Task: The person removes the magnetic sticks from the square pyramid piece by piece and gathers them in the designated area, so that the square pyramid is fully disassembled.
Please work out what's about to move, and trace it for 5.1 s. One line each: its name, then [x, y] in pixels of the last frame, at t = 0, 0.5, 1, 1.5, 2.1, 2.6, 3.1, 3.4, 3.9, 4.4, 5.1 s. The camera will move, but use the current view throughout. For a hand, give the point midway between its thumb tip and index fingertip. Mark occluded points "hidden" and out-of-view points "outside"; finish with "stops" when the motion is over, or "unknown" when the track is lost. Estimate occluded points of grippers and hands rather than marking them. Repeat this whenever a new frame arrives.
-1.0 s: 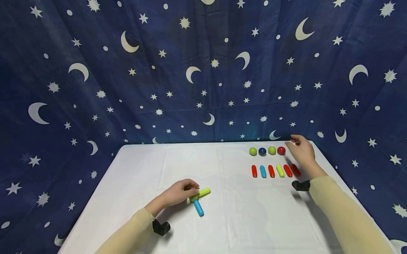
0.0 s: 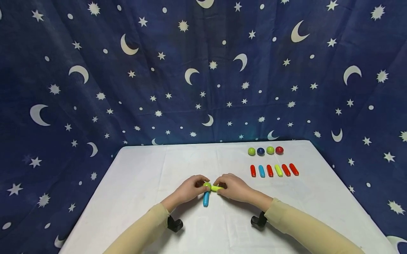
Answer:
yellow-green magnetic stick: [218, 188] [218, 189] [223, 181] [274, 156] [301, 166] stops
light blue magnetic stick: [206, 199] [205, 199] [205, 199] [206, 199] [205, 199] [205, 199] [205, 199] [205, 199] [204, 198] [207, 190] [205, 191]
right hand: [217, 191] [217, 191] [223, 182] [276, 156] [305, 165] [305, 167] [305, 167] [306, 166] [302, 155] [240, 171] [214, 187]

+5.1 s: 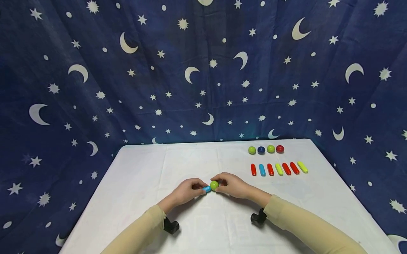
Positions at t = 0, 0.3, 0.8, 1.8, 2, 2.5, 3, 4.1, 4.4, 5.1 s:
green magnetic ball: [214, 185] [214, 185] [235, 165] [292, 147] [292, 148] [290, 149] [289, 148] stops
right hand: [214, 186] [215, 186] [236, 165] [296, 147] [296, 148] [295, 150] [294, 150] [294, 151] [299, 148] [293, 148]

